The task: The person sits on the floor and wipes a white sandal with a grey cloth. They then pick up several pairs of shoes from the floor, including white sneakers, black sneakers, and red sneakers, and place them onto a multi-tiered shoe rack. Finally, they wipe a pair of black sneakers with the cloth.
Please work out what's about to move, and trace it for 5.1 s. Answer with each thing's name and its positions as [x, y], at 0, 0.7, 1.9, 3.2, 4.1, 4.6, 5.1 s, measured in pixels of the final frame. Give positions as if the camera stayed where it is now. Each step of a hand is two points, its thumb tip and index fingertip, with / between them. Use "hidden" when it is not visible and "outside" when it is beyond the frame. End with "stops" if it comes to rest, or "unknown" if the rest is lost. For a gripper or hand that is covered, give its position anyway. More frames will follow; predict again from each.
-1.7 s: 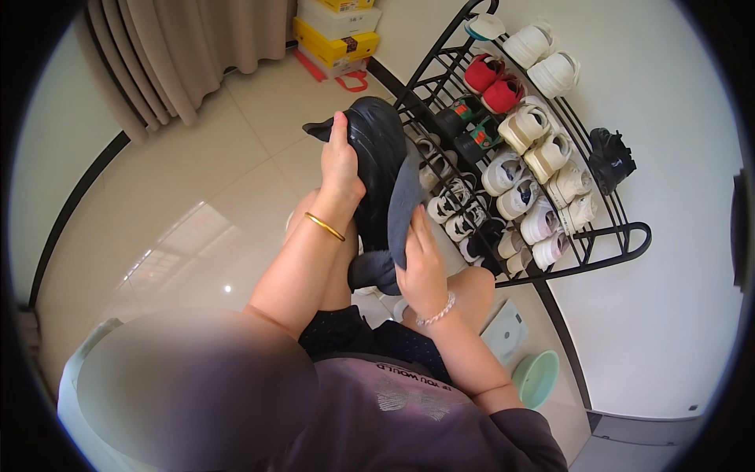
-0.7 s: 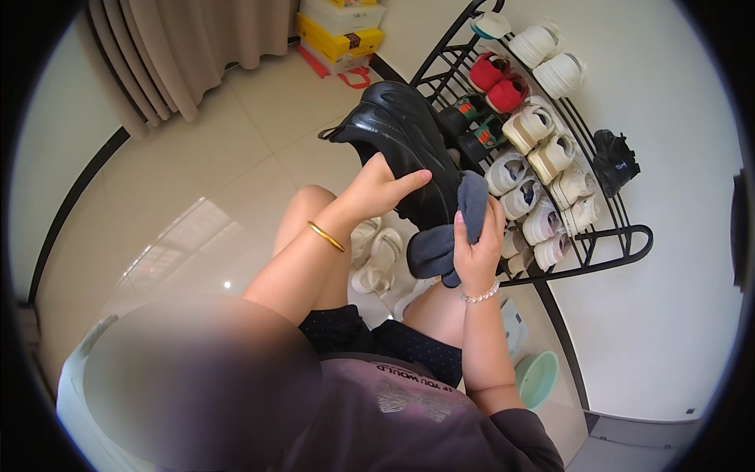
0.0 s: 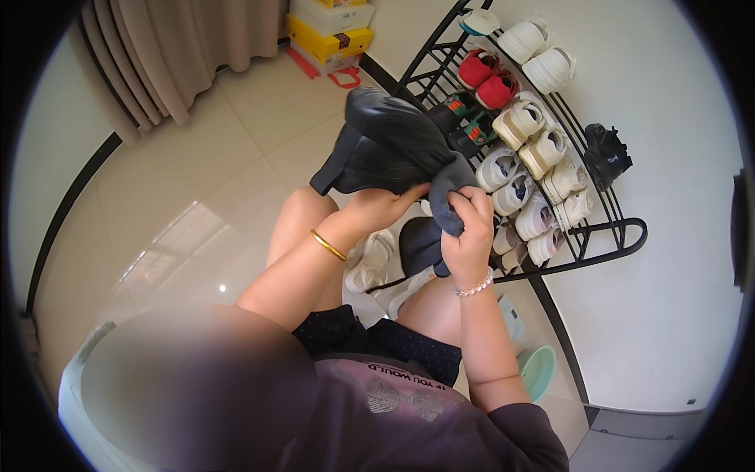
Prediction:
black sneaker: [389, 144] [392, 156] [391, 164] [424, 167] [419, 170] [400, 194] [405, 206]
grey cloth: [441, 206] [445, 208] [434, 201] [467, 225] [486, 218] [487, 186] [498, 220]
left hand: [425, 189]/[421, 182] [423, 201]/[425, 186] [424, 208]/[427, 197] [374, 199]/[409, 168] [404, 192]/[415, 172] [435, 207]/[452, 180] [441, 225]/[455, 194]
right hand: [448, 212]/[448, 193] [451, 204]/[456, 181] [436, 197]/[434, 174] [502, 207]/[504, 193] [511, 206]/[526, 192] [471, 212]/[484, 179] [513, 208]/[523, 191]

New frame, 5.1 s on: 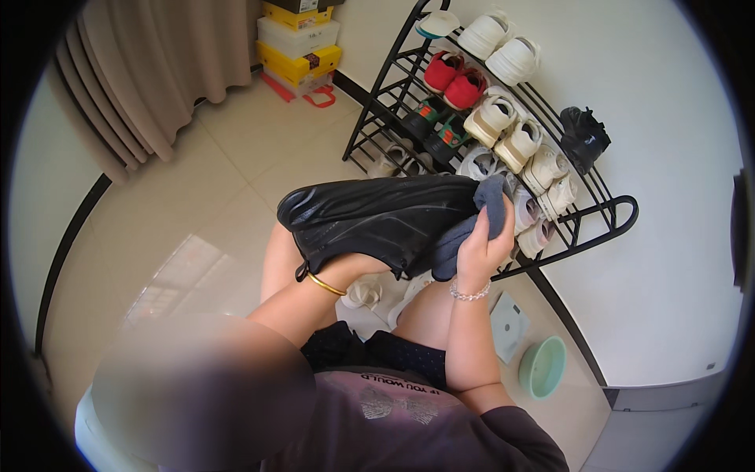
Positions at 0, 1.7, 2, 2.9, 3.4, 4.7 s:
black sneaker: [377, 219] [407, 192] [388, 177] [419, 152] [372, 164] [368, 139]
grey cloth: [472, 222] [488, 227] [469, 177] [464, 224] [420, 160] [391, 223]
left hand: [415, 233]/[426, 202] [415, 196]/[434, 195] [404, 168]/[428, 168] [373, 160]/[388, 148] [366, 152]/[389, 140] [335, 142]/[353, 118]
right hand: [485, 207]/[494, 189] [503, 215]/[510, 187] [416, 206]/[430, 173] [494, 249]/[508, 200] [388, 187]/[397, 152] [377, 243]/[386, 221]

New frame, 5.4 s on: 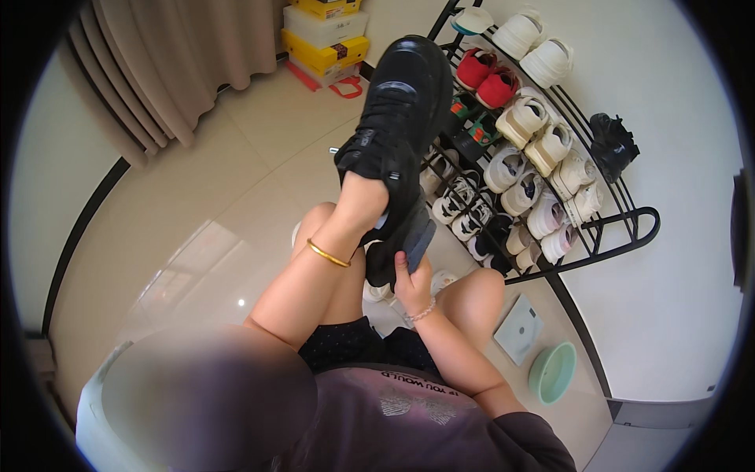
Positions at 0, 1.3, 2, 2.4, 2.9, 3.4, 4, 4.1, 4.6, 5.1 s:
black sneaker: [395, 132] [382, 123] [357, 145] [372, 156] [373, 154] [360, 180] [355, 168] [359, 164] [354, 169] [399, 170]
grey cloth: [412, 242] [410, 232] [396, 209] [487, 228] [424, 211] [398, 253] [377, 208] [380, 209] [411, 220] [379, 203]
left hand: [400, 165]/[402, 135] [405, 177]/[398, 163] [342, 138]/[356, 167] [367, 154]/[379, 155] [372, 156]/[373, 165] [338, 144]/[326, 162] [354, 150]/[347, 158] [355, 148]/[349, 157] [401, 174]/[397, 190] [372, 152]/[388, 150]
right hand: [397, 253]/[400, 239] [395, 250]/[404, 229] [409, 243]/[404, 240] [553, 225]/[536, 196] [428, 201]/[424, 176] [393, 258]/[399, 237] [370, 211]/[376, 192] [376, 208]/[384, 191] [407, 184]/[416, 168] [378, 218]/[375, 198]

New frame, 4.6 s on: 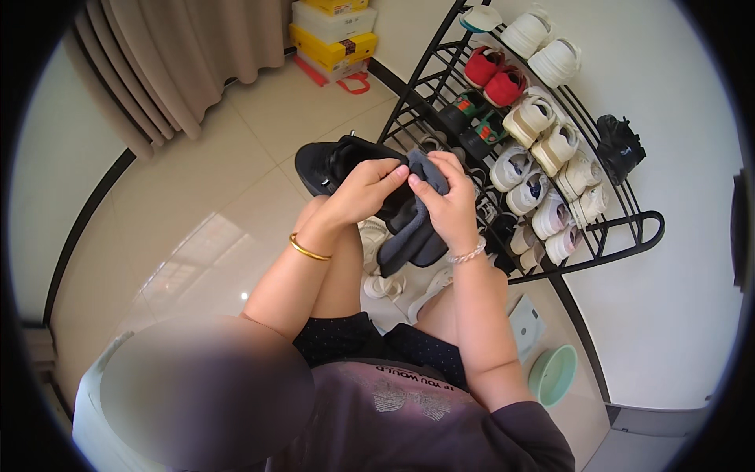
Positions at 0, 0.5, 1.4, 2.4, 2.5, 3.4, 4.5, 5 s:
black sneaker: [360, 163] [405, 165] [408, 156] [389, 175] [387, 181] [649, 207] [618, 153] [649, 154]
grey cloth: [415, 215] [384, 198] [413, 182] [403, 186] [399, 190] [461, 256] [557, 231] [543, 231]
left hand: [406, 169]/[402, 185] [378, 147]/[394, 145] [394, 142]/[416, 157] [369, 133]/[384, 154] [365, 133]/[381, 152] [615, 300]/[625, 270] [636, 161]/[635, 129] [668, 144]/[663, 139]
right hand: [412, 179]/[421, 163] [382, 213]/[380, 193] [412, 200]/[410, 171] [414, 193]/[404, 171] [410, 201]/[399, 180] [506, 202]/[493, 181] [586, 225]/[576, 213] [576, 219]/[569, 210]

